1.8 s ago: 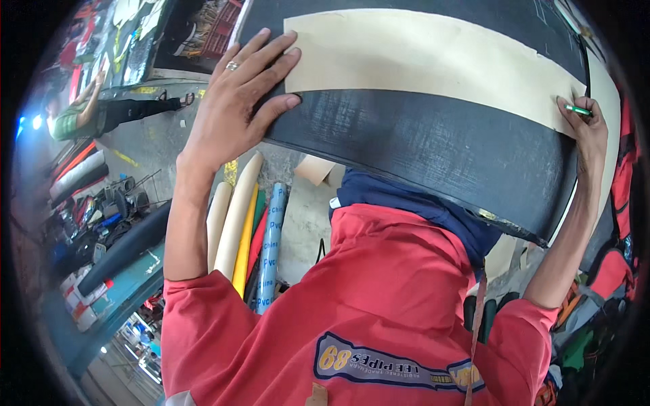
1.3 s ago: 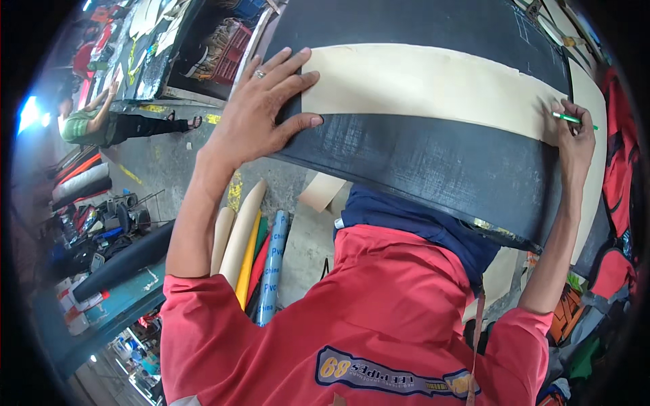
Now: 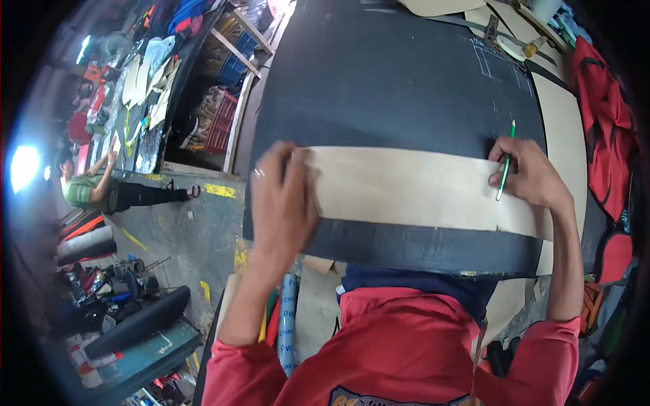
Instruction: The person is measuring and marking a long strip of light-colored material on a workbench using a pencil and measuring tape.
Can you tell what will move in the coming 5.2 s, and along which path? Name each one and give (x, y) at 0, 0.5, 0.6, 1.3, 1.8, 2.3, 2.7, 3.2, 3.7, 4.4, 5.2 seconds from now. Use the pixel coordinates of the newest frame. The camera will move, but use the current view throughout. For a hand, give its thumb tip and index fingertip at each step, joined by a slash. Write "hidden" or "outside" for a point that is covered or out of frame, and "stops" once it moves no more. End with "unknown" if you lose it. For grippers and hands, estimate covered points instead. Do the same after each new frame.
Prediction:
long beige paper strip: (421, 189) (434, 190) (434, 190) (440, 202) stops
green pencil: (507, 161) (543, 168) (548, 186) (536, 198) (540, 201) (526, 199) (527, 187) (420, 249) (396, 241) (468, 228) (542, 189)
left hand: (312, 175)/(305, 152) (342, 212)/(340, 163) (343, 216)/(342, 169) (343, 217)/(337, 173) (339, 218)/(345, 171) (375, 226)/(360, 175) (375, 226)/(377, 184) (374, 227)/(376, 181) (379, 224)/(369, 173) (375, 213)/(369, 168) (398, 220)/(394, 179)
right hand: (497, 181)/(502, 164) (516, 167)/(526, 153) (522, 182)/(530, 170) (502, 200)/(524, 181) (506, 202)/(527, 180) (498, 214)/(507, 180) (507, 187)/(514, 183) (386, 242)/(382, 209) (374, 236)/(373, 202) (443, 220)/(450, 193) (515, 199)/(527, 180)

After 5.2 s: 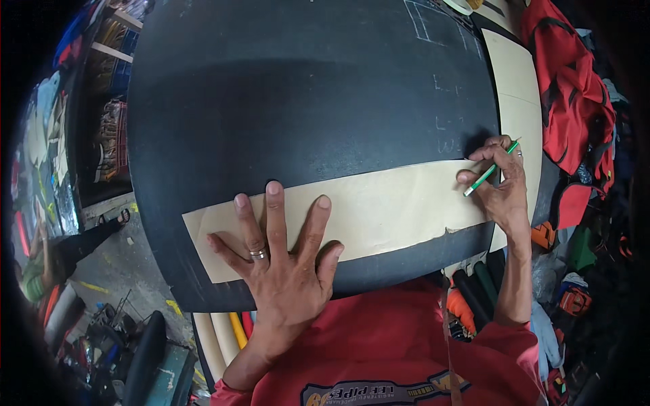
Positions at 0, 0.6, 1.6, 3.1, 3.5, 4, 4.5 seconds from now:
green pencil: (492, 168) (486, 177) (480, 167) (494, 171) (490, 170) (376, 247) (417, 226)
left hand: (333, 246)/(317, 199) (331, 244)/(318, 199) (324, 246)/(310, 201) (297, 251)/(289, 217) (357, 241)/(351, 202) (345, 245)/(344, 205) (332, 248)/(315, 207)
right hand: (460, 179)/(473, 160) (460, 179)/(465, 159) (456, 168)/(462, 164) (477, 170)/(482, 169) (472, 167)/(479, 149) (356, 247)/(356, 204) (400, 217)/(414, 177)

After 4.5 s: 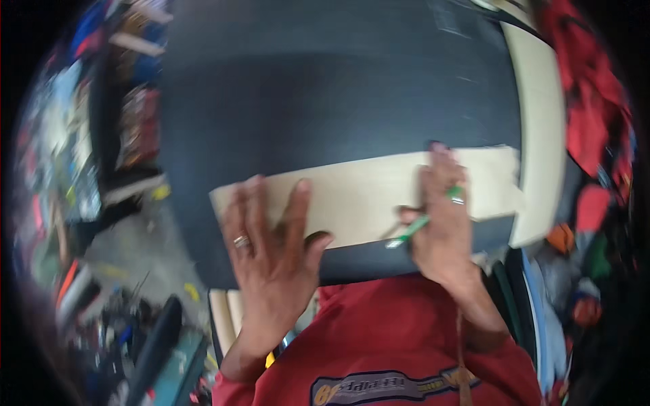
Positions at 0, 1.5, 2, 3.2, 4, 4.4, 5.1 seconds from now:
green pencil: (425, 218) (419, 211) (441, 190) (495, 277) (527, 220) (545, 171) (328, 187)
measuring tape: (462, 365) (462, 365) (462, 365) (474, 351) (458, 392) (482, 247) (460, 289)
left hand: (322, 237)/(302, 189) (234, 215)/(247, 177) (297, 216)/(278, 171) (306, 204)/(279, 164) (312, 202)/(284, 162) (316, 207)/(288, 167) (310, 210)/(273, 177)
right hand: (406, 206)/(423, 161) (405, 204)/(421, 165) (423, 188)/(456, 154) (484, 276)/(485, 263) (593, 248)/(594, 231) (557, 184)/(543, 164) (321, 200)/(320, 190)

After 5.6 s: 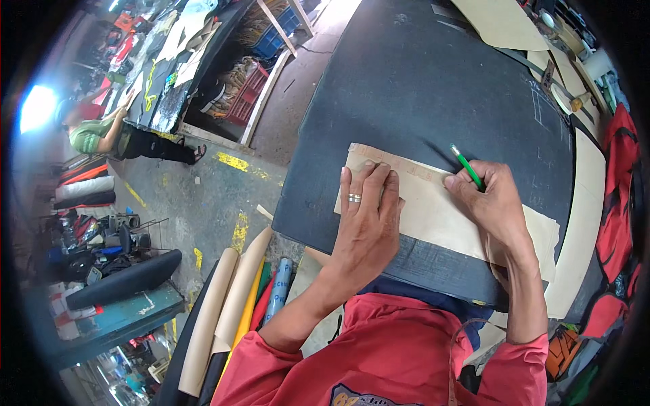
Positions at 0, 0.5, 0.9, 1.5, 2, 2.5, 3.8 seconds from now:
green pencil: (469, 170) (468, 169) (470, 170) (472, 169) (472, 169) (489, 181) (509, 187)
measuring tape: (485, 233) (483, 231) (479, 230) (470, 232) (463, 231) (501, 238) (501, 221)
right hand: (449, 180)/(460, 196) (451, 181)/(464, 195) (452, 182)/(464, 194) (453, 184)/(467, 196) (453, 184)/(466, 196) (472, 193)/(484, 202) (493, 197)/(502, 205)

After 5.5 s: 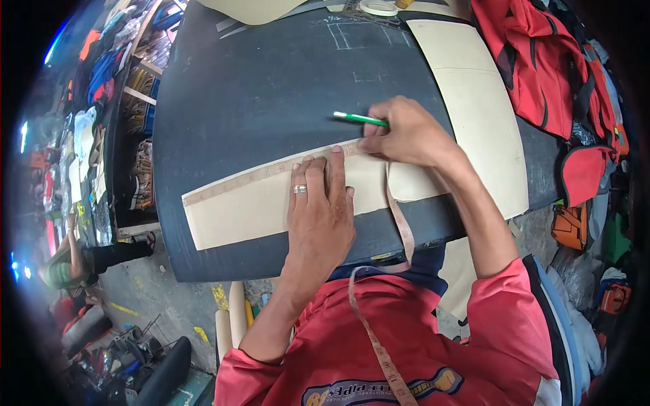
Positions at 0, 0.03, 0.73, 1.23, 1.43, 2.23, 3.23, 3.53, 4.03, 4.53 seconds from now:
green pencil: (364, 120) (369, 119) (400, 112) (395, 113) (397, 111) (506, 70) (407, 106) stops
measuring tape: (389, 183) (392, 183) (412, 171) (414, 171) (415, 171) (465, 127) stops
left hand: (346, 192)/(333, 149) (346, 192)/(333, 150) (366, 193)/(357, 150) (389, 184)/(366, 149) (403, 189)/(368, 147) (420, 191)/(391, 142) (416, 191)/(391, 141) (420, 192)/(387, 146) (415, 192)/(390, 140) (420, 191)/(388, 146)
right hand: (364, 142)/(378, 137) (371, 142)/(386, 137) (402, 138)/(407, 138) (399, 138)/(406, 137) (400, 136)/(409, 132) (489, 68)/(483, 83) (384, 114)/(389, 121) stops

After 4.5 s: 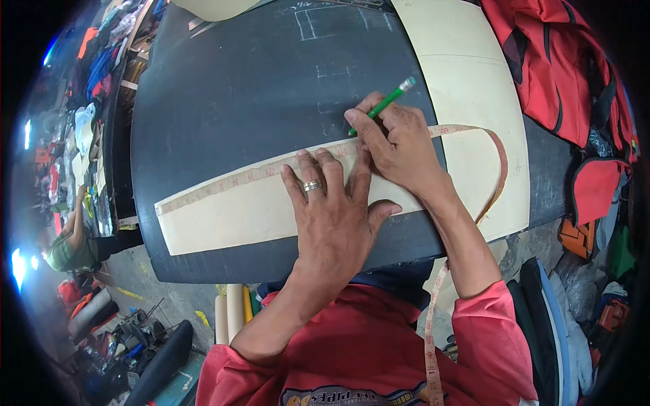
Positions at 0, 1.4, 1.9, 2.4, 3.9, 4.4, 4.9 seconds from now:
green pencil: (382, 106) hidden (406, 118) (433, 151) (454, 190) stops
measuring tape: (457, 128) hidden (327, 142) (374, 148) (347, 209) stops
left hand: (396, 205)/(361, 152) (382, 148)/(370, 120) (251, 212)/(212, 177) (248, 239)/(215, 194) (261, 281)/(228, 231) stops
right hand: (350, 115)/(360, 124) (399, 117)/(396, 96) (394, 120)/(397, 116) (410, 144)/(420, 146) (435, 189)/(435, 184) stops

